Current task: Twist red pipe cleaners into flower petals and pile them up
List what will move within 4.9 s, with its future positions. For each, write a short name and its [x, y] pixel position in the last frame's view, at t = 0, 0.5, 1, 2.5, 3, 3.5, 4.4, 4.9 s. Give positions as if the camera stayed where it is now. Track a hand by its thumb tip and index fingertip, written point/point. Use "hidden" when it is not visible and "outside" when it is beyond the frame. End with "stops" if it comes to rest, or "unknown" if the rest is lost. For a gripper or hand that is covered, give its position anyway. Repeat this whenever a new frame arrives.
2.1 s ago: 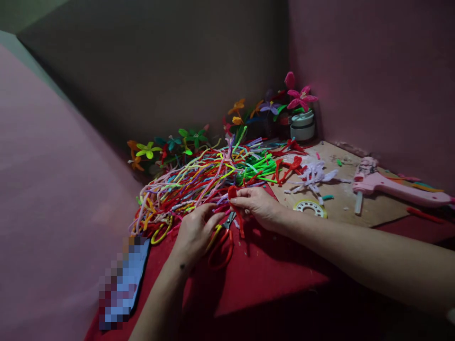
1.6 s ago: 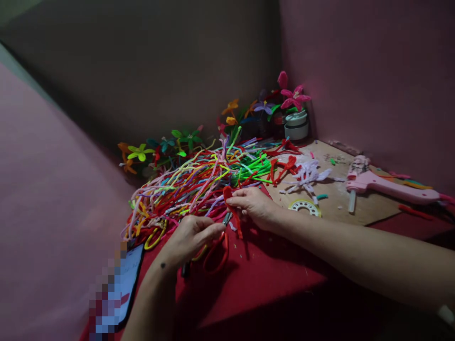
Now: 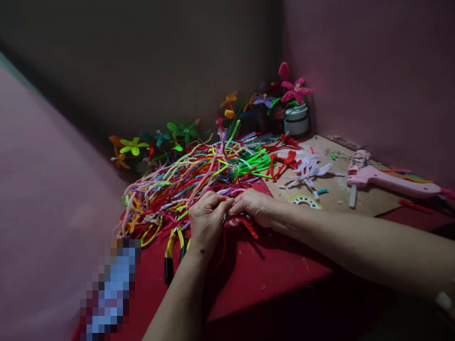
folded red pipe cleaner petal: [243, 222] [233, 189] [238, 188] hidden hidden hidden hidden hidden
left hand: [231, 201]/[231, 205] [232, 194]/[233, 201] [242, 204]/[238, 213] [170, 197]/[172, 195] [182, 188]/[184, 184] [173, 189]/[179, 187] [193, 183]/[195, 183] [171, 177]/[173, 176]
right hand: [230, 216]/[235, 215] [225, 191]/[231, 194] [232, 184]/[234, 189] [220, 234]/[231, 239] stops

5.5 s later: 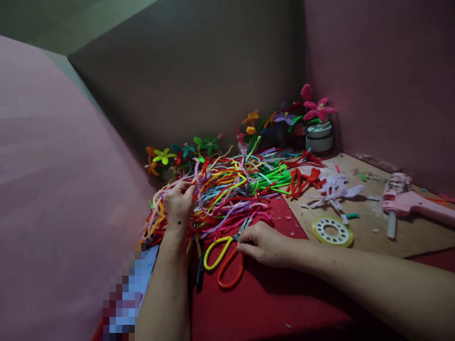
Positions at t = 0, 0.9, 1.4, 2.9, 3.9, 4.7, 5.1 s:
long red pipe cleaner: [198, 183] [213, 175] [224, 184] [267, 161] [281, 195] [258, 174] [257, 174]
left hand: [197, 188]/[197, 188] [213, 190]/[215, 187] [227, 197]/[230, 198] [260, 214]/[259, 221] [269, 224]/[272, 233] [269, 218]/[265, 227] [270, 220]/[269, 230]
right hand: [239, 249]/[250, 257] [231, 204]/[228, 207] unknown

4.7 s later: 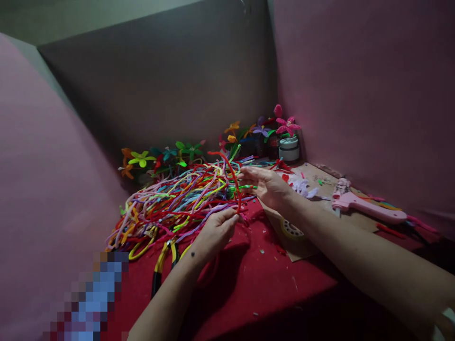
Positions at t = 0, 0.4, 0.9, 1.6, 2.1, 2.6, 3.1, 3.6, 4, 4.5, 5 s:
scissors with red and yellow handles: [207, 264] [207, 264] [207, 264] [207, 264] [207, 264] [207, 264] [207, 264] [207, 264] [207, 264] [210, 248] [209, 251]
long red pipe cleaner: [235, 177] [234, 177] [247, 185] [237, 190] [230, 198] [229, 203] [230, 203] [229, 205] [231, 205] [235, 206] [239, 204]
left hand: [243, 217]/[240, 226] [244, 218]/[243, 228] [239, 213]/[238, 223] [201, 197]/[203, 202] [236, 215]/[232, 212] [229, 211]/[227, 217] [226, 207]/[226, 211] [225, 210]/[224, 212] [223, 206]/[220, 211] [210, 247]/[204, 249] [205, 258]/[208, 251]
right hand: [248, 169]/[246, 171] [237, 189]/[238, 190] [250, 178]/[250, 177] [244, 175]/[249, 178] [229, 203]/[233, 204] [226, 206]/[232, 210] [228, 204]/[230, 208] [228, 209]/[232, 209] [230, 207]/[233, 208] [239, 202]/[242, 203] [243, 199]/[245, 199]

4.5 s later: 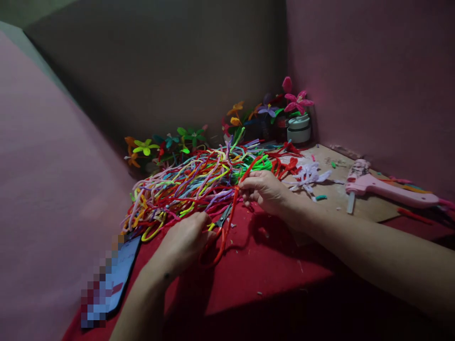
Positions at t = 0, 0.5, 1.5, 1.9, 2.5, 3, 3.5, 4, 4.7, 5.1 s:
scissors with red and yellow handles: [214, 231] [215, 234] [226, 233] [225, 231] [223, 230] [222, 230] [223, 231] [218, 226] [210, 226] [210, 226]
left hand: [214, 231]/[208, 233] [210, 241]/[212, 234] [212, 249]/[219, 220] [213, 242]/[216, 219] [212, 239]/[213, 217] [211, 241]/[212, 218] [211, 243]/[213, 219] [213, 236]/[213, 213] [219, 206]/[222, 201] [229, 207]/[232, 209]
right hand: [241, 187]/[244, 187] [246, 183]/[247, 184] [233, 191]/[237, 190] [233, 191]/[238, 188] [233, 197]/[236, 196] [232, 197]/[236, 198] [233, 196]/[237, 198] [238, 190]/[242, 189] [233, 196]/[237, 192] [237, 178]/[238, 183]

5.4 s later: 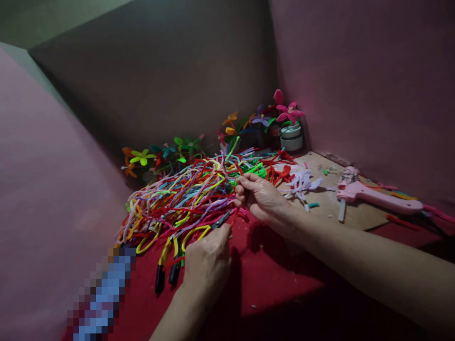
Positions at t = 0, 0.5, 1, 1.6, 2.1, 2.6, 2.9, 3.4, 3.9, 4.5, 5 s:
long red pipe cleaner: [236, 210] [244, 222] [240, 217] [216, 205] [221, 211] [207, 205] [212, 201] [204, 203] [198, 204] [204, 199] [205, 200]
left hand: [222, 242]/[229, 237] [226, 251]/[235, 251] [223, 249]/[228, 247] [217, 227]/[217, 231] [222, 213]/[223, 211] [222, 205]/[224, 214] [221, 205]/[229, 202] [214, 204]/[219, 206] [205, 202]/[209, 206] [216, 208]/[216, 212] [222, 212]/[220, 217]
right hand: [239, 178]/[246, 180] [241, 180]/[251, 184] [241, 176]/[241, 181] [221, 208]/[224, 220] [221, 220]/[234, 227] [220, 209]/[227, 220] [221, 212]/[227, 223] [220, 216]/[221, 229] [223, 216]/[219, 221] [219, 222]/[223, 232] [222, 225]/[223, 230]

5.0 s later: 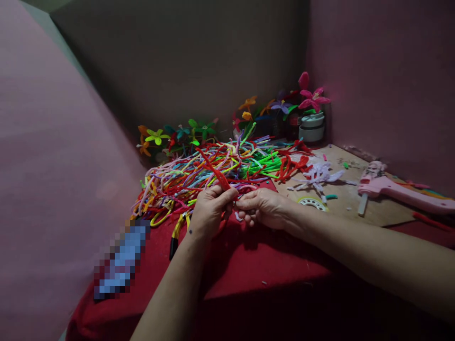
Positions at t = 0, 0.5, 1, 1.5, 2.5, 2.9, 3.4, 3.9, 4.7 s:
long red pipe cleaner: [221, 179] [219, 180] [220, 182] [223, 187] [244, 172] [242, 176] [242, 179] [245, 174] [243, 173]
left hand: [238, 192]/[235, 197] [238, 189]/[234, 197] [233, 187]/[231, 189] [230, 187]/[227, 192] [243, 191]/[244, 198] [252, 200]/[250, 212] [252, 205]/[244, 216] [250, 203]/[248, 212] [253, 202]/[250, 209]
right hand: [236, 205]/[237, 210] [236, 206]/[241, 211] [236, 207]/[242, 208] [235, 210]/[241, 212] [243, 183]/[246, 188] [241, 187]/[244, 193] [241, 190]/[245, 194] [243, 185]/[248, 190] [242, 185]/[246, 192]

